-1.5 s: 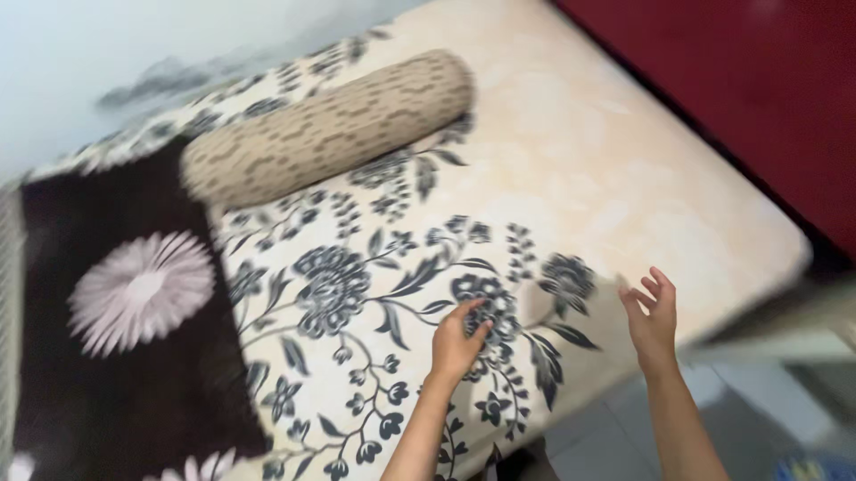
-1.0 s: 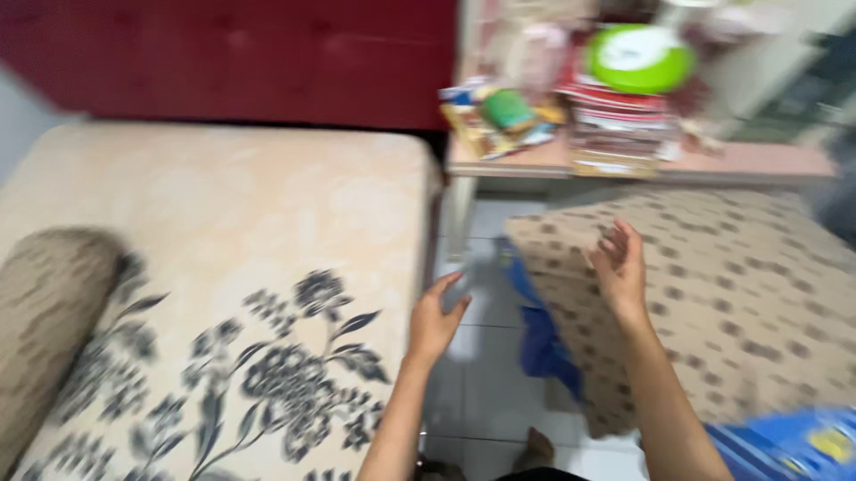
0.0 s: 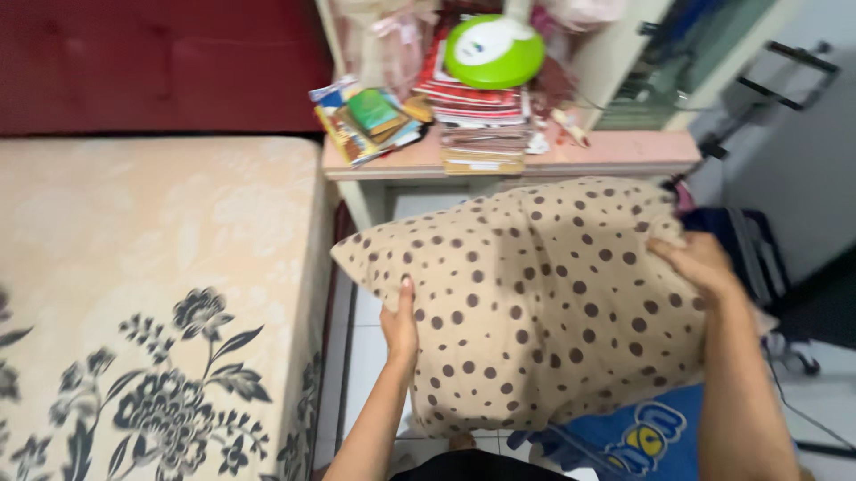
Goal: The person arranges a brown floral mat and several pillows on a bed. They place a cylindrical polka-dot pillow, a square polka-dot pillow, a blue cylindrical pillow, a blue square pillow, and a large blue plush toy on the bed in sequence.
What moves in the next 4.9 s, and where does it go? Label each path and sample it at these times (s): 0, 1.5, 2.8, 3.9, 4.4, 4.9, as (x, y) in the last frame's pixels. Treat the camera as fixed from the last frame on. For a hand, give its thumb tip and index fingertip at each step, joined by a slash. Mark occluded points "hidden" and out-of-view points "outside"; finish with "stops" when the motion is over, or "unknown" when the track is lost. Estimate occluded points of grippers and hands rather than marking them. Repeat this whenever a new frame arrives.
beige polka-dot rectangular pillow: (542, 305) (85, 441) outside outside outside outside
left hand: (408, 282)/(399, 282) (93, 472)/(84, 480) outside outside outside outside
right hand: (651, 243)/(681, 241) (122, 417)/(115, 400) outside outside outside outside

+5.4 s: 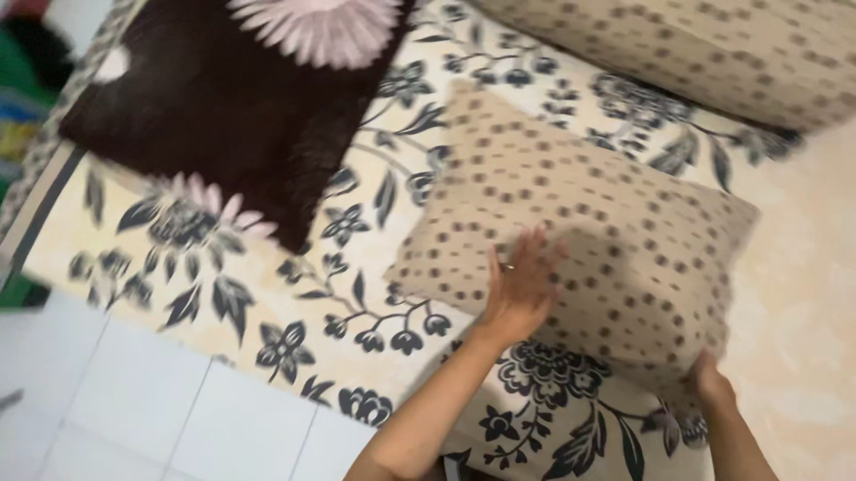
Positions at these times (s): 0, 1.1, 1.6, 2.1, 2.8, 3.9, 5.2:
beige polka-dot rectangular pillow: (578, 240) (640, 208) (646, 194) (612, 243) (579, 255) (795, 355) outside
left hand: (554, 287)/(556, 238) (578, 192)/(570, 153) (530, 122)/(515, 110) (495, 165)/(485, 135) (500, 203)/(459, 183) outside outside
right hand: (688, 348)/(725, 353) (659, 259)/(674, 226) (823, 214)/(821, 201) (766, 231)/(807, 205) (711, 269)/(751, 275) outside outside

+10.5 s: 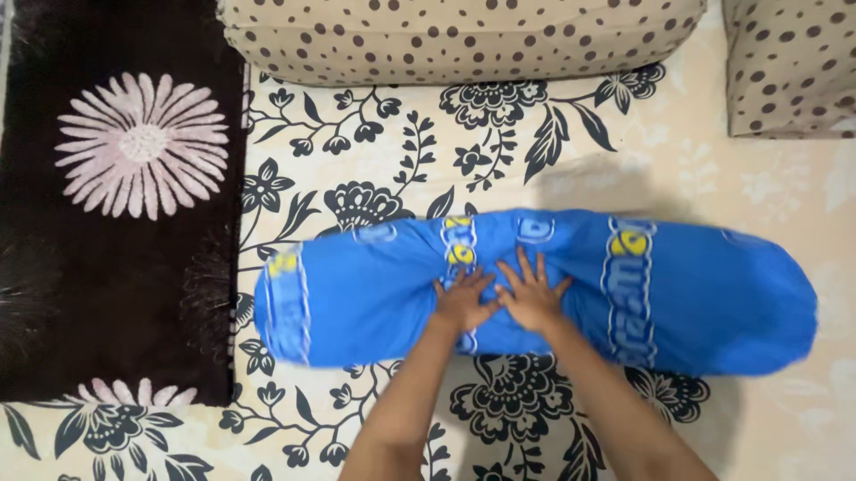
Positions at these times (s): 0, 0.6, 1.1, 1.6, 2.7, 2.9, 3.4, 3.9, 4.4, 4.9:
blue Doraemon bolster: (535, 287) (531, 253) (527, 309) (517, 285) (512, 254) (496, 281) (496, 276) (516, 304) (506, 197) (466, 157)
left hand: (501, 305)/(491, 274) (360, 291)/(374, 256) (402, 286)/(374, 247) (486, 303)/(464, 268) (341, 297)/(337, 268) (323, 291)/(309, 265) (498, 286)/(483, 252) (363, 389)/(366, 326) (234, 240)/(213, 226) (324, 278)/(306, 221)
right hand: (499, 289)/(501, 261) (645, 292)/(632, 257) (605, 297)/(616, 254) (525, 307)/(531, 273) (687, 290)/(677, 257) (736, 291)/(724, 249) (679, 261)/(697, 229) (653, 366)/(651, 317) (741, 243)/(780, 197) (595, 310)/(620, 247)

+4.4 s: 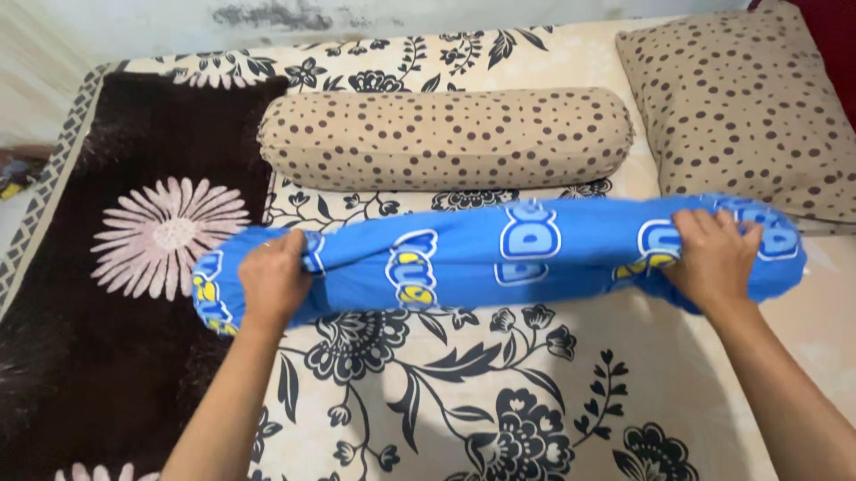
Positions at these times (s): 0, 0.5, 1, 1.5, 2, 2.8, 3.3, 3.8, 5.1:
blue Doraemon bolster: (498, 257) (481, 227) stops
blue ruffled Doraemon pillow: hidden hidden hidden hidden hidden hidden outside outside (597, 471)
left hand: (309, 267)/(301, 253) (360, 313)/(353, 264) outside/(472, 437) outside outside outside outside outside (474, 398)/(423, 382)
right hand: (660, 260)/(672, 225) (577, 336)/(587, 282) outside outside unknown

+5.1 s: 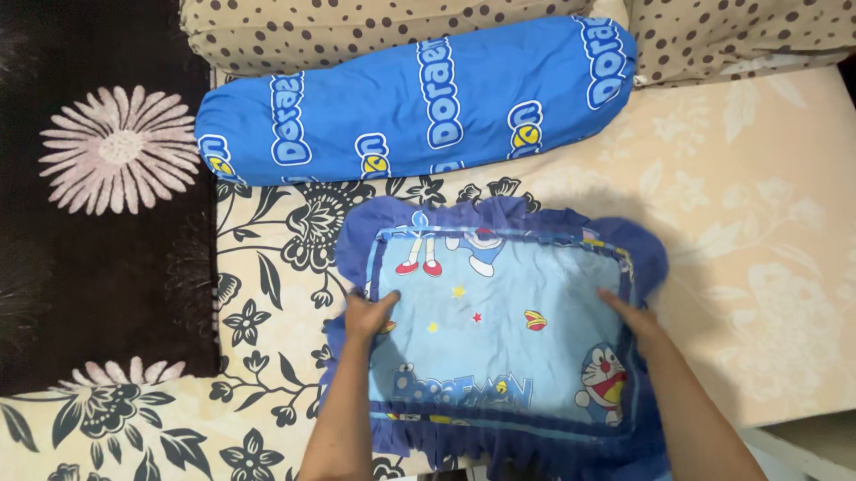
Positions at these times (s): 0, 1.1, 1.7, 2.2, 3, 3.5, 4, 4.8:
blue ruffled Doraemon pillow: (498, 334) (499, 375) (484, 371) (493, 376) (474, 337) (487, 290) (475, 311) (806, 308)
left hand: (394, 286)/(348, 276) (497, 335)/(481, 285) (447, 311)/(422, 266) (376, 366)/(357, 307) (405, 298)/(383, 253) (460, 264)/(437, 231) (404, 322)/(364, 303) (636, 207)/(598, 213)
right hand: (598, 287)/(619, 284) (633, 385)/(647, 341) (505, 342)/(511, 299) (613, 360)/(693, 310) (552, 298)/(587, 255) (488, 248)/(498, 225) (518, 277)/(546, 245) outside

